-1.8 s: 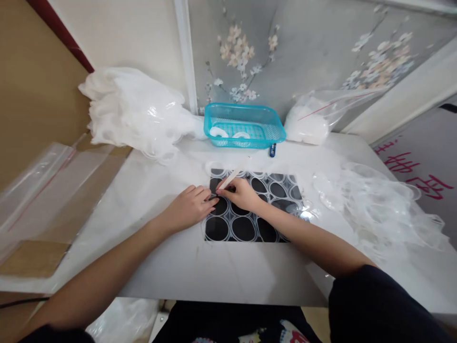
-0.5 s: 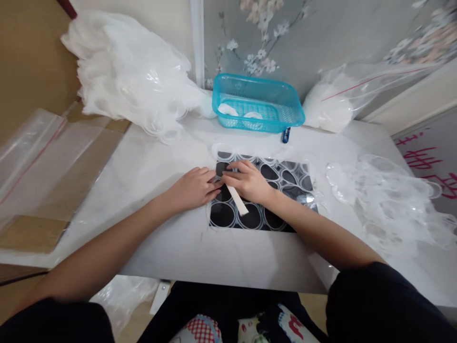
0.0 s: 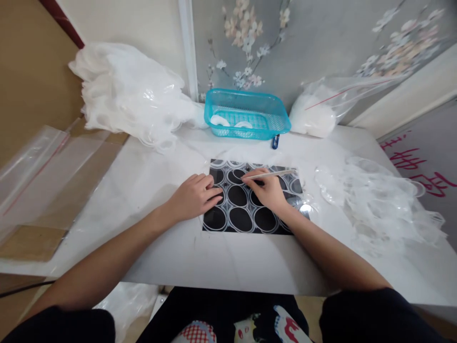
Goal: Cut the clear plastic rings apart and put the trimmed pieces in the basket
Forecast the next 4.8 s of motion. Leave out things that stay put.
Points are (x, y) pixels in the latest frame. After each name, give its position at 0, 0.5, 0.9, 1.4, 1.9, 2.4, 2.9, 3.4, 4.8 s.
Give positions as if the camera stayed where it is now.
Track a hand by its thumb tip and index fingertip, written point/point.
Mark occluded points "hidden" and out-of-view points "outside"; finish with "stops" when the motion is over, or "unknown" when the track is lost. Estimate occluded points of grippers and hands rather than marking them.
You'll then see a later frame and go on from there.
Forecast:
white craft knife: (266, 175) (262, 174) (262, 174) (307, 128) (282, 178) (283, 178) (274, 195) (367, 114) (361, 179)
sheet of clear plastic rings: (252, 197) (255, 198) (254, 197) (254, 195) (255, 197) (257, 196) (256, 196) (258, 196) (327, 177)
left hand: (222, 198)/(221, 192) (231, 203)/(232, 188) (232, 202)/(234, 188) (231, 202)/(234, 188) (252, 205)/(250, 188) (250, 203)/(249, 188) (252, 204)/(251, 187) (251, 204)/(252, 189) (294, 196)/(284, 206)
right hand: (244, 179)/(241, 180) (241, 182)/(240, 183) (241, 182)/(239, 184) (275, 138)/(266, 137) (259, 182)/(256, 184) (259, 183)/(257, 185) (259, 190)/(253, 190) (316, 118)/(304, 120) (326, 210)/(328, 215)

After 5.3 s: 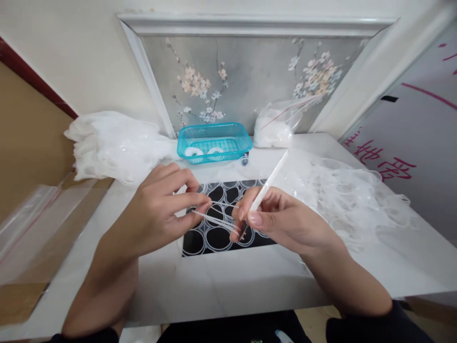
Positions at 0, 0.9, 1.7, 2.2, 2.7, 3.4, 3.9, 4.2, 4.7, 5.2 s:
white craft knife: (266, 189) (248, 209) (280, 189) (290, 189) (271, 199) (337, 195) (369, 203) (366, 201) (284, 198) (288, 198)
clear plastic ring: (216, 222) hidden (222, 214) (228, 233) (231, 233) (234, 234) (235, 239) (235, 240) (241, 224) (256, 216)
left hand: (206, 200)/(208, 205) (223, 228)/(218, 239) (197, 208)/(204, 221) (197, 223)/(205, 231) (199, 225)/(196, 252) (197, 222)/(208, 231) (196, 231)/(208, 246) (199, 231)/(208, 246) (225, 210)/(225, 220) (242, 219)/(246, 214)
right hand: (247, 218)/(245, 221) (230, 256)/(231, 258) (244, 230)/(238, 228) (271, 231)/(264, 229) (273, 202)/(269, 201) (286, 247)/(283, 241) (280, 254)/(272, 249) (281, 257)/(275, 253) (270, 227)/(263, 226) (282, 221)/(276, 221)

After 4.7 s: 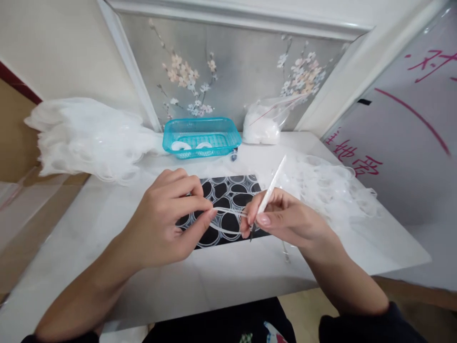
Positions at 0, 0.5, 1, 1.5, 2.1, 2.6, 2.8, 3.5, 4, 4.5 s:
white craft knife: (269, 192) (273, 193) (266, 196) (265, 195) (364, 172) (278, 200) (269, 202) (264, 201) (267, 204) (269, 199)
clear plastic ring: (227, 220) (242, 211) (248, 209) (248, 209) (242, 216) (245, 215) (243, 214) (250, 217) stops
left hand: (211, 207)/(211, 217) (229, 215)/(233, 210) (238, 207)/(241, 209) (236, 205)/(239, 211) (236, 206)/(238, 208) (237, 206)/(240, 208) (233, 206)/(238, 209) (235, 212)/(240, 220) (232, 208)/(238, 212) unknown
right hand: (255, 221)/(249, 221) (267, 216)/(261, 216) (266, 215)/(261, 215) (269, 211)/(265, 212) (324, 170)/(323, 167) (261, 218)/(257, 215) (256, 227)/(250, 222) (264, 208)/(261, 209) (263, 213)/(259, 214) (261, 206)/(258, 206)

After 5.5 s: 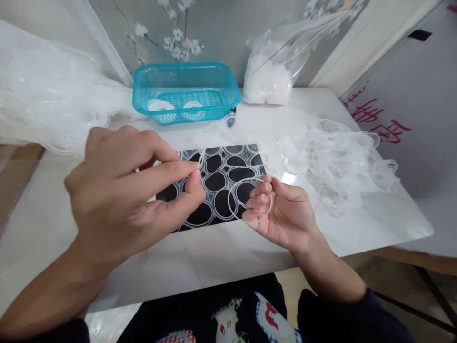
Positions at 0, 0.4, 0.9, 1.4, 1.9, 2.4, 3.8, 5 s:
white craft knife: (266, 177) (294, 181) (281, 173) (266, 182) (269, 181) (265, 185) (269, 143) (250, 164)
clear plastic ring: (201, 164) (220, 188) (235, 221) (233, 209) (238, 210) (235, 193) hidden hidden
clear plastic ring: (251, 199) (264, 195) (265, 178) (239, 204) (246, 203) (246, 191) hidden hidden
left hand: (193, 174)/(195, 183) (223, 192)/(226, 199) (226, 201)/(229, 217) (225, 194)/(228, 207) (226, 192)/(230, 206) (222, 177)/(227, 188) (229, 186)/(228, 176) (234, 197)/(229, 178)
right hand: (272, 181)/(274, 179) (284, 173)/(285, 178) (282, 171)/(280, 173) (260, 190)/(257, 191) (265, 184)/(261, 185) (264, 181)/(264, 181) (246, 155)/(241, 157) (238, 169)/(235, 169)

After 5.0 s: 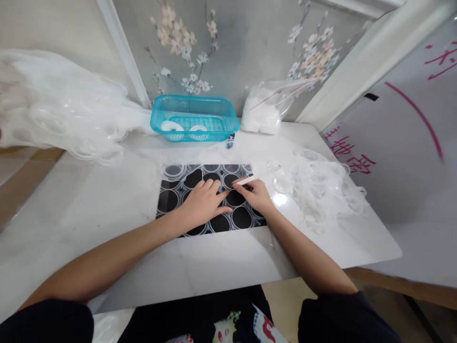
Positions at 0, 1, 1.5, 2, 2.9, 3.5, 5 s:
white craft knife: (245, 181) (244, 194) (268, 166) (257, 174) (271, 182) (266, 200) (245, 157)
sheet of clear plastic rings: (216, 195) (213, 197) (215, 196) (215, 198) (207, 193) (207, 195) (209, 206)
left hand: (230, 210)/(226, 192) (231, 213)/(227, 193) (229, 211)/(226, 192) (227, 206)/(218, 203) (246, 213)/(243, 193) (245, 218)/(242, 195) (227, 189)/(220, 194)
right hand: (234, 185)/(232, 184) (238, 181)/(231, 179) (246, 167)/(243, 171) (250, 178)/(248, 181) (252, 185)/(248, 188) (250, 195)/(245, 192) (240, 158)/(233, 176)

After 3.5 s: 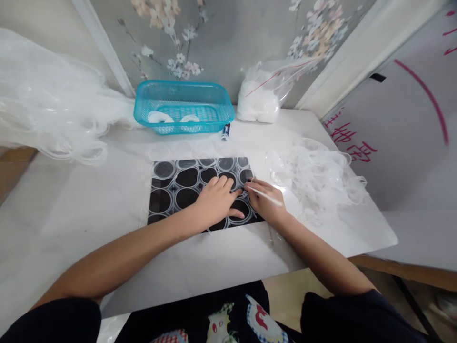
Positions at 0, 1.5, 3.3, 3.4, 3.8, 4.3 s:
white craft knife: (264, 195) (240, 158) (254, 176) (255, 175) (267, 199) (329, 212)
sheet of clear plastic rings: (202, 191) (206, 201) (206, 201) (206, 201) (206, 201) (209, 188)
left hand: (243, 215)/(239, 190) (219, 197)/(212, 201) unknown
right hand: (248, 190)/(242, 187) (234, 160)/(226, 180) (254, 170)/(253, 171) (256, 169)/(255, 171) (253, 213)/(252, 217) (280, 216)/(275, 214)

